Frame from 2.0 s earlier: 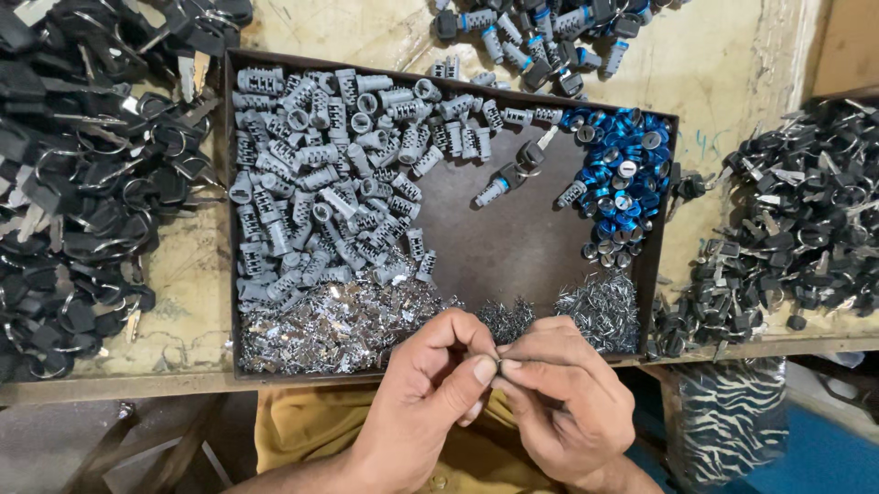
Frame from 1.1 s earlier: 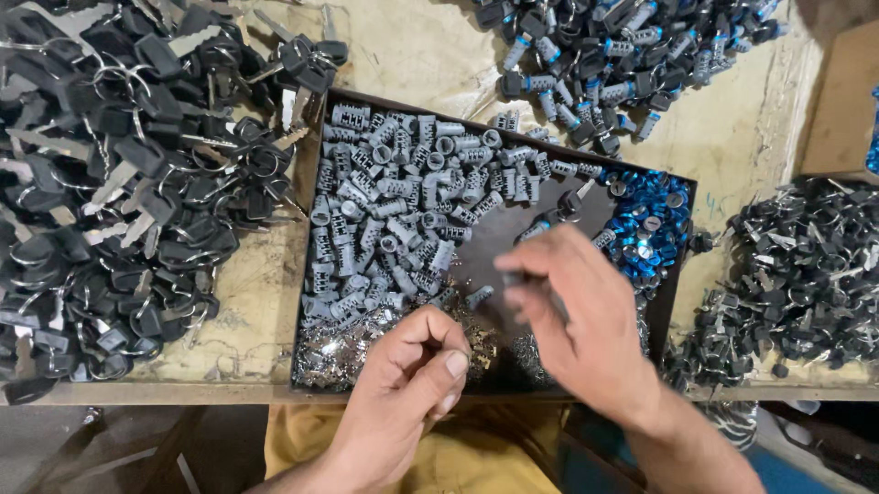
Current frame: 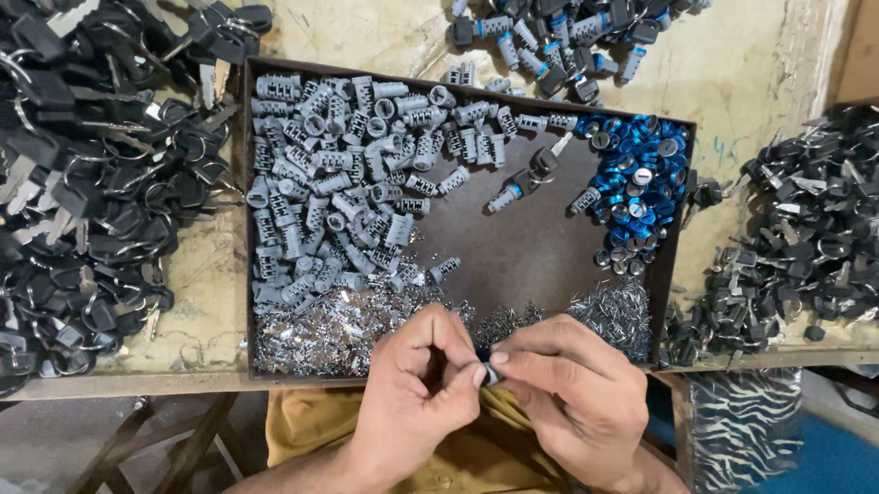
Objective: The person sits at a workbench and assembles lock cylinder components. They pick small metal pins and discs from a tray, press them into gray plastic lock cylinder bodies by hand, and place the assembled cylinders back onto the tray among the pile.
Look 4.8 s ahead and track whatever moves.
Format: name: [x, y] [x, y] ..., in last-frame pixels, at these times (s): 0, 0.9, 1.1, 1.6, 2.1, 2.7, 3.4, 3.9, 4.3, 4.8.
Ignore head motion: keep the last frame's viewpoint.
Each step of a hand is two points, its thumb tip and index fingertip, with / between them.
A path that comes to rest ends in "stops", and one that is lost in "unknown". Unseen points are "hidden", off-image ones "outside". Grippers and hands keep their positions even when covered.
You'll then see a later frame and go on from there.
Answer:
black keys on ring with attached lock cylinder: [532, 174] [532, 174] [532, 174] [532, 174] [532, 174] [535, 180] [501, 398] [481, 366] [532, 369] [529, 395]
gray plastic lock cylinder: [489, 373] [458, 366] [458, 371] [496, 358] [487, 388] [440, 342] [440, 352] [439, 360] [450, 369] [454, 367]
blue metal cylinder cap: hidden hidden hidden [505, 351] [480, 345] [447, 339] [453, 350] [458, 359] [463, 366] [470, 375]
left hand: [486, 370]/[459, 369] [453, 359]/[446, 352] [451, 370]/[446, 361] [492, 373]/[483, 362] [499, 381]/[498, 321] [442, 342]/[450, 326] [461, 389]/[480, 364] [448, 358]/[452, 338] [453, 358]/[465, 368] [456, 372]/[468, 362]
right hand: [505, 373]/[507, 357] [599, 164]/[606, 146] [597, 140]/[602, 130] [511, 365]/[510, 331] [472, 411]/[489, 356] [554, 176]/[541, 147] [492, 385]/[506, 353] [469, 367]/[445, 321] [450, 390]/[465, 357] [455, 421]/[491, 358]

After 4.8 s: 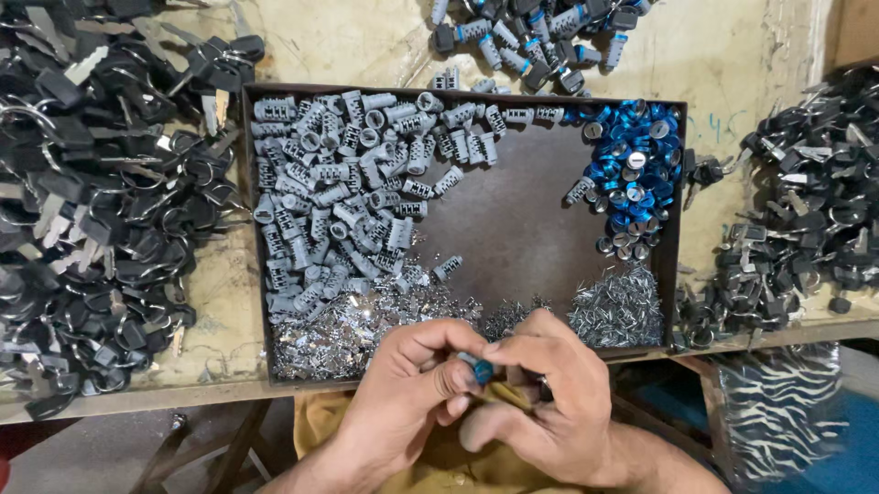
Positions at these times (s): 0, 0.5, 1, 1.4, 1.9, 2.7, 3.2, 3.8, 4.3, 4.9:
black keys on ring with attached lock cylinder: [538, 384] [506, 382] hidden hidden hidden hidden hidden hidden hidden hidden
gray plastic lock cylinder: [467, 364] [479, 378] hidden hidden hidden hidden hidden hidden hidden hidden
left hand: [468, 369]/[480, 358] [467, 381]/[485, 360] [419, 374]/[413, 345] [410, 360]/[409, 354] [461, 364]/[448, 359] [465, 381]/[455, 380] [468, 374]/[456, 374] [509, 371]/[506, 373] [513, 375]/[508, 381] [488, 361]/[487, 360]
right hand: [471, 417]/[501, 352] [479, 428]/[476, 310] [519, 282]/[511, 239] [482, 260]/[447, 254] [479, 336]/[479, 328] [531, 322]/[544, 295] [546, 289]/[555, 281] [536, 373]/[534, 368] [540, 377]/[539, 369] [614, 295]/[617, 271]

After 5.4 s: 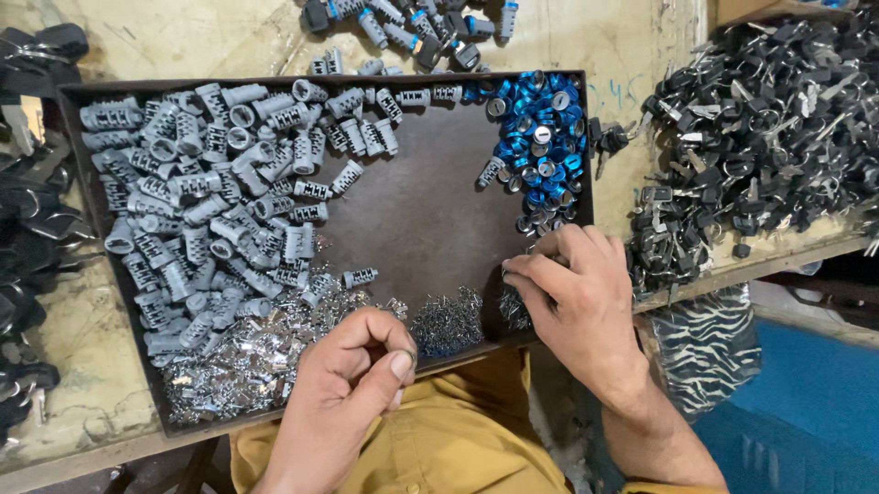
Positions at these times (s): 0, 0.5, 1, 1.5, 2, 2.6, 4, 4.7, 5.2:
gray plastic lock cylinder: [360, 277] [360, 277] [360, 277] [360, 277] [376, 256] [440, 350] [393, 361] [417, 372] [432, 355]
left hand: [406, 362]/[403, 361] [435, 364]/[432, 365] [432, 353]/[439, 355] [447, 354]/[445, 357] [375, 348]/[370, 352] [424, 355]/[414, 363] [387, 362]/[383, 357] [414, 371]/[407, 364] [438, 372]/[421, 363]
right hand: [513, 278]/[512, 266] [489, 338]/[502, 328] [449, 361]/[465, 353] [454, 351]/[466, 333] [401, 265]/[376, 234] [447, 344]/[444, 322] [514, 209]/[524, 192] [519, 195]/[522, 182] [461, 353]/[451, 322]

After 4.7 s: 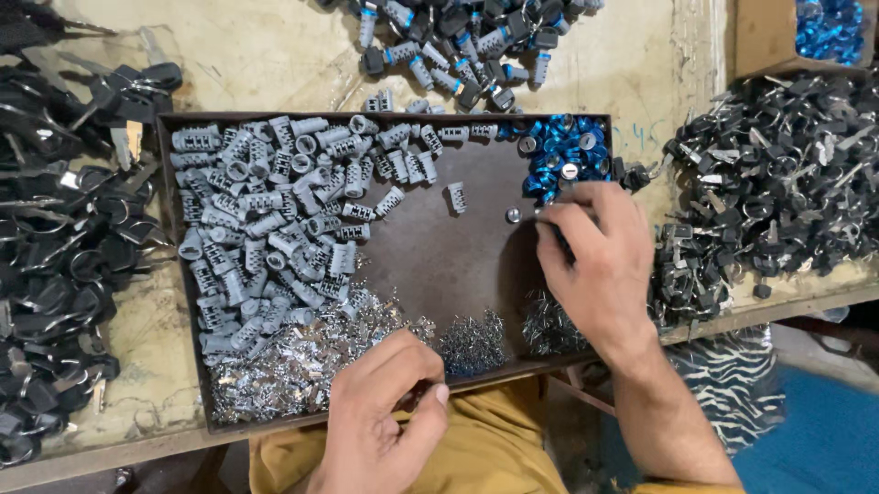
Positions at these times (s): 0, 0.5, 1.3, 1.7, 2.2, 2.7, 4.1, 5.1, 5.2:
gray plastic lock cylinder: [441, 390] [459, 373] [383, 375] [393, 377] [386, 370] [355, 359] [432, 360] [429, 350] [429, 352]
blue metal cylinder cap: hidden [470, 362] [389, 375] [399, 377] [390, 370] [360, 360] [441, 359] [443, 347] [445, 349]
black-headed keys on ring: hidden hidden hidden hidden hidden hidden [512, 342] [463, 342] [464, 343]
left hand: [437, 389]/[431, 381] [461, 391]/[447, 380] [383, 383]/[387, 355] [394, 387]/[397, 363] [386, 381]/[391, 356] [356, 372]/[356, 342] [443, 366]/[441, 343] [442, 358]/[433, 329] [441, 358]/[435, 328]
right hand: [543, 226]/[547, 213] [482, 375]/[474, 344] [668, 292]/[703, 257] [616, 282]/[635, 257] [630, 267]/[658, 239] [661, 218]/[680, 196] [521, 339]/[518, 312] [474, 345]/[453, 302] [472, 344]/[448, 303]

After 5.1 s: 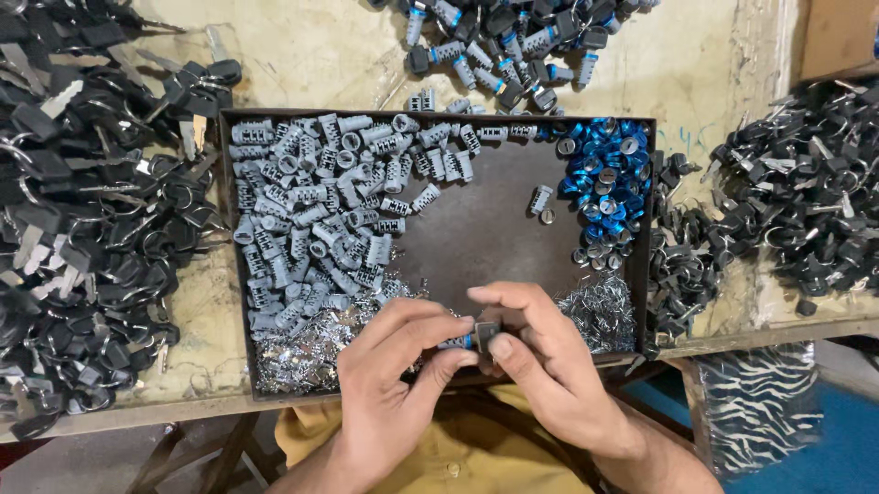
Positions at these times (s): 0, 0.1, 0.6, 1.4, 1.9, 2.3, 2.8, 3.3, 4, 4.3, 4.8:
gray plastic lock cylinder: [455, 342] [454, 344] [408, 336] [470, 374] [475, 382] [478, 390] hidden hidden hidden hidden [457, 371]
blue metal cylinder cap: [468, 340] [469, 342] [422, 334] [482, 379] [485, 383] [487, 393] [491, 407] [489, 386] [492, 385] [494, 377] [470, 376]
black-headed keys on ring: [488, 336] [489, 338] [547, 341] [534, 348] [535, 368] [537, 374] [538, 381] [540, 389] [543, 392] [547, 393] [497, 378]
left hand: [467, 351]/[460, 322] [466, 350]/[462, 322] [422, 332]/[418, 312] [466, 366]/[479, 372] [472, 367]/[494, 375] [455, 380]/[483, 369] [467, 388]/[491, 386] [470, 377]/[473, 354] [481, 381]/[469, 378] [478, 382]/[477, 364] [464, 379]/[471, 357]
right hand: [498, 341]/[481, 297] [496, 339]/[476, 297] [556, 325]/[535, 292] [469, 392]/[486, 353] [470, 397]/[492, 360] [481, 411]/[489, 368] [488, 425]/[492, 384] [480, 397]/[501, 364] [480, 395]/[505, 370] [489, 394]/[505, 345] [512, 378]/[487, 326]

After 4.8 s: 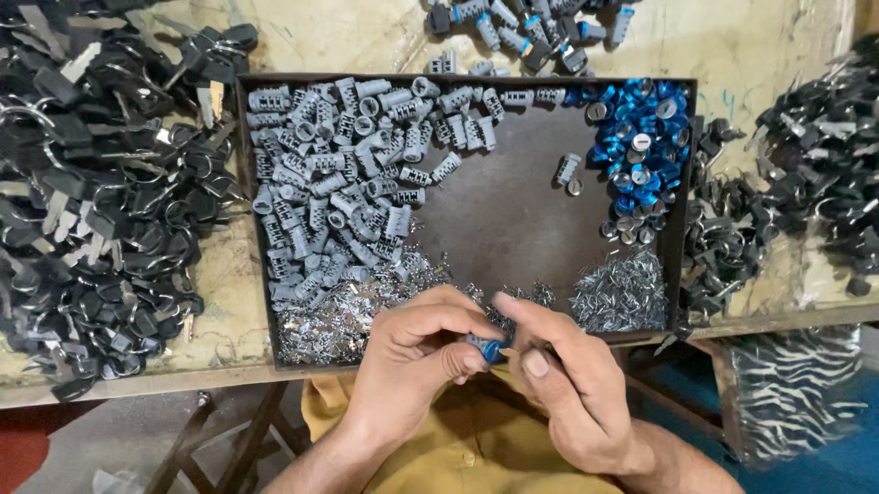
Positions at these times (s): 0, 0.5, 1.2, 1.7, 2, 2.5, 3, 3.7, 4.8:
gray plastic lock cylinder: [478, 346] [476, 288] [473, 208] stops
blue metal cylinder cap: [492, 351] [490, 290] [488, 203] stops
black-headed keys on ring: [519, 354] [501, 371] [519, 195] stops
left hand: [485, 356]/[492, 333] [487, 387]/[482, 351] [391, 331]/[386, 317] [484, 388]/[486, 384] [453, 365]/[450, 365] [445, 364]/[445, 368] [439, 362]/[441, 363] [433, 366]/[431, 368] [442, 363]/[440, 365]
right hand: [534, 356]/[509, 303] [446, 413]/[460, 287] [479, 269]/[448, 255] [485, 390]/[500, 382] [521, 303]/[521, 285] [662, 288]/[661, 283] [656, 369]/[667, 353] [555, 300]/[536, 286] [532, 275]/[521, 244]

